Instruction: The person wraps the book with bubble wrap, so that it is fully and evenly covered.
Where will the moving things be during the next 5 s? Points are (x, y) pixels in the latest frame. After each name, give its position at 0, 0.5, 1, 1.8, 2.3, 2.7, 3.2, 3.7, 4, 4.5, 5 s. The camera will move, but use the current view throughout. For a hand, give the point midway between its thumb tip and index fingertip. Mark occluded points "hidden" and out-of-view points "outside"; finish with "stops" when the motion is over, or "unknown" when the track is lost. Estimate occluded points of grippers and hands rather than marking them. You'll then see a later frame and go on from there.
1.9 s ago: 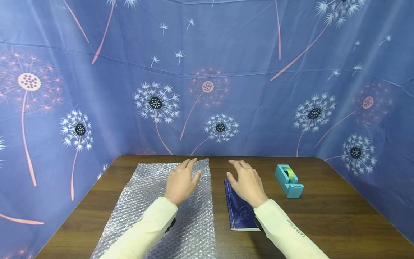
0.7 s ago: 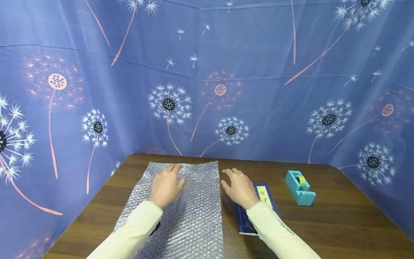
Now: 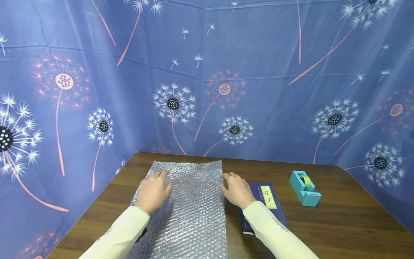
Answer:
left hand: (172, 180) (161, 190) (155, 199) (150, 211) (152, 209) (154, 207) (156, 205) (156, 203) (157, 202) stops
right hand: (225, 183) (221, 187) (219, 191) (219, 200) (221, 201) (223, 202) (225, 204) (225, 206) stops

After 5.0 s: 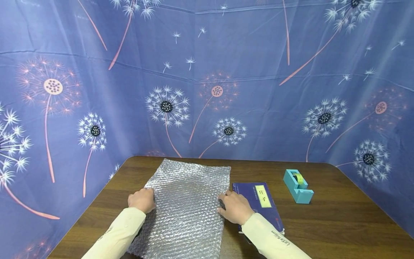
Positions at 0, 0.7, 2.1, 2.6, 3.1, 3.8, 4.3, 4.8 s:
left hand: (155, 204) (153, 200) (201, 193) (214, 193) (224, 195) (235, 202) (239, 203) (241, 205)
right hand: (223, 207) (223, 207) (246, 197) (255, 195) (260, 195) (266, 198) (271, 202) (271, 205)

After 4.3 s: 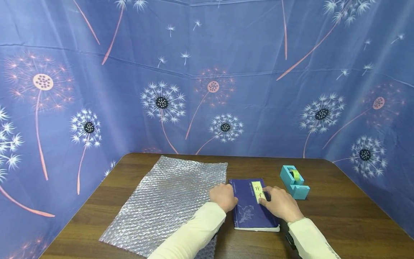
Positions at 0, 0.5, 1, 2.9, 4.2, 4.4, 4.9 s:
blue book: (252, 203) (252, 203) (251, 204) (254, 198) (251, 197) (251, 197) (247, 196)

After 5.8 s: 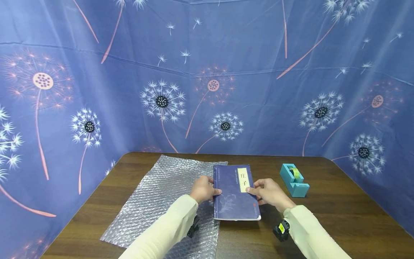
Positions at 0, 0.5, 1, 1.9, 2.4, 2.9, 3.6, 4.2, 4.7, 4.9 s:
blue book: (235, 191) (224, 189) (214, 188) (196, 189) (188, 190) (184, 192) (184, 194) stops
left hand: (221, 190) (211, 189) (201, 187) (183, 189) (175, 189) (173, 194) (171, 194) (168, 193) (169, 199) (169, 199)
right hand: (254, 191) (243, 189) (234, 189) (216, 190) (205, 193) (202, 197) (201, 202) (203, 197) (203, 200) (204, 201)

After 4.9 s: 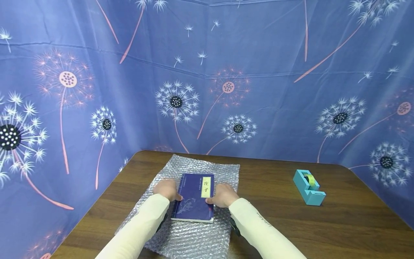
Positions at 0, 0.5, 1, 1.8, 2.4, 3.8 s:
bubble wrap sheet: (193, 199) (198, 199) (201, 199) (213, 200) (223, 202) (241, 204)
blue book: (195, 196) (199, 198) (203, 198) (215, 200) (224, 202) (242, 203)
left hand: (180, 199) (185, 198) (189, 198) (200, 198) (211, 199) unknown
right hand: (215, 203) (219, 205) (223, 205) (235, 208) (246, 210) (265, 214)

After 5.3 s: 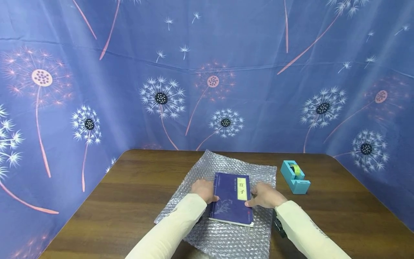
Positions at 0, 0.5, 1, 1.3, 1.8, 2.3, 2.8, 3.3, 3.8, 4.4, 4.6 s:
left hand: (218, 196) (216, 195) (216, 195) (221, 207) (221, 226) (218, 238) (213, 248) (213, 246) (213, 235) (216, 219) (219, 212)
right hand: (254, 203) (254, 201) (256, 201) (255, 212) (255, 224) (262, 231) (270, 242) (263, 236) (261, 225) (262, 218) (261, 217)

